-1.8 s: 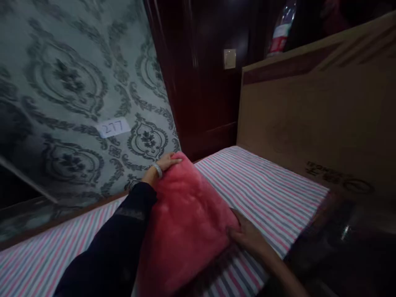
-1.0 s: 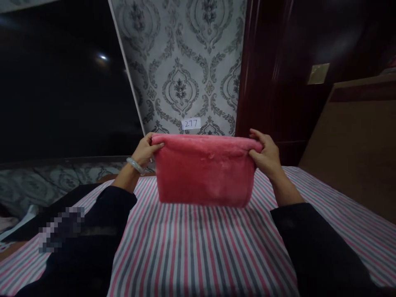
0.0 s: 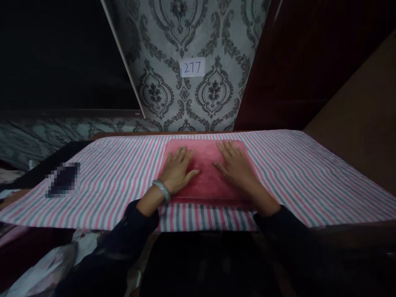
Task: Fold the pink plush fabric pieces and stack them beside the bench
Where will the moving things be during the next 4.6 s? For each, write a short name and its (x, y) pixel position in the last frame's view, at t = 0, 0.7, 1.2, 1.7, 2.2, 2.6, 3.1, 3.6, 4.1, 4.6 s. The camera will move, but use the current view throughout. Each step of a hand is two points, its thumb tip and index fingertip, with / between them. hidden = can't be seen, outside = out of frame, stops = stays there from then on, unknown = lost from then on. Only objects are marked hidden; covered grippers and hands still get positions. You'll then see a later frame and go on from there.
left hand: (196, 170)/(193, 151) (201, 180)/(199, 163) (199, 176)/(195, 160) (178, 140)/(184, 134) (191, 146)/(188, 144) (191, 145)/(188, 142) (190, 143)/(187, 140) (191, 174)/(193, 163) (181, 183)/(179, 169) (204, 203)/(206, 184)
right hand: (213, 162)/(217, 144) (204, 175)/(206, 159) (226, 174)/(230, 160) (210, 139)/(210, 130) (195, 148)/(195, 144) (203, 146)/(206, 143) (229, 147)/(234, 142) (199, 174)/(200, 159) (243, 182)/(246, 169) (207, 196)/(204, 179)

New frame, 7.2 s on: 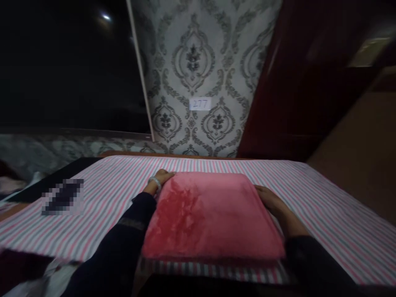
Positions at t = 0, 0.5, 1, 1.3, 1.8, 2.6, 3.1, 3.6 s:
left hand: (176, 173)/(172, 178) (171, 170)/(171, 173) (177, 173)/(173, 174) (170, 164)/(169, 161) (208, 171)/(208, 172) (176, 159)/(179, 158) (181, 157)/(182, 154) (217, 241)/(218, 214)
right hand: (245, 189)/(241, 189) (245, 178)/(244, 185) (244, 176)/(240, 183) (258, 171)/(256, 164) unknown

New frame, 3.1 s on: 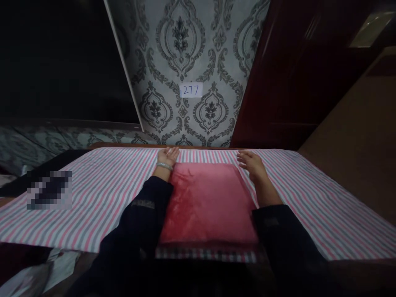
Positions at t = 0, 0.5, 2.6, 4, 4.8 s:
folded pink plush fabric: (207, 202) (207, 202) (200, 202) (199, 164) (193, 190)
left hand: (171, 148)/(172, 145) (203, 227)/(206, 203) (156, 208)/(153, 191) (141, 153)/(136, 135) (190, 156)/(188, 144)
right hand: (237, 153)/(236, 151) (201, 181)/(199, 178) (251, 214)/(252, 198) (265, 157)/(263, 141) (204, 155)/(201, 147)

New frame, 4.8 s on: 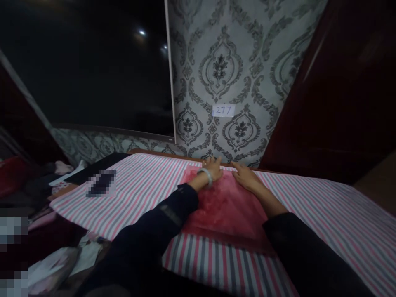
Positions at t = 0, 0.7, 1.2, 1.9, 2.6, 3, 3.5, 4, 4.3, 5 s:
left hand: (220, 170)/(218, 158) (219, 183)/(213, 174) (207, 186)/(203, 176) (183, 207)/(178, 194) (180, 208)/(175, 195) (181, 210)/(176, 199) (182, 215)/(179, 201) (181, 210)/(177, 198) stops
right hand: (234, 172)/(231, 163) (226, 185)/(225, 178) unknown

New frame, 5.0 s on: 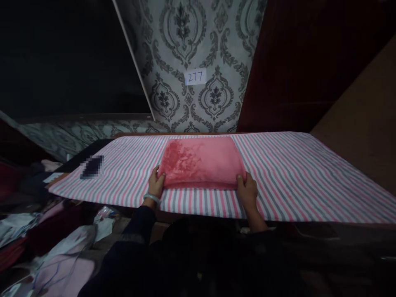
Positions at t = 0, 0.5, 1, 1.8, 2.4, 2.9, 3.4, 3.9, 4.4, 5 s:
left hand: (164, 173)/(161, 166) (166, 171)/(162, 163) (167, 173)/(160, 160) (195, 184)/(194, 170) (181, 160)/(179, 149) (186, 163)/(184, 153) unknown
right hand: (239, 175)/(241, 173) (238, 171)/(240, 169) (237, 179)/(240, 166) (210, 186)/(210, 173) (193, 164)/(192, 152) (219, 160)/(226, 152) (208, 148)/(207, 140) (205, 145)/(208, 141) (216, 142)/(218, 140) (210, 145)/(213, 141)

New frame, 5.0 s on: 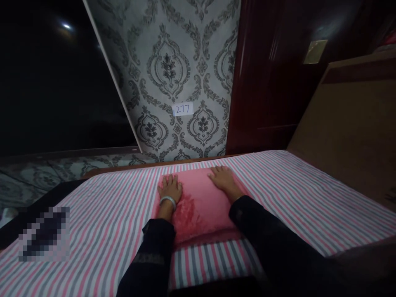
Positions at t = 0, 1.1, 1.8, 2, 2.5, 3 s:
left hand: (179, 182)/(176, 175) (176, 215)/(174, 201) (191, 214)/(185, 198) (198, 222)/(194, 204) (184, 230)/(179, 211) (160, 223)/(157, 223)
right hand: (208, 174)/(210, 169) (192, 213)/(192, 197) (228, 206)/(226, 192) (228, 209)/(227, 195) (240, 215)/(237, 199) (257, 212)/(252, 213)

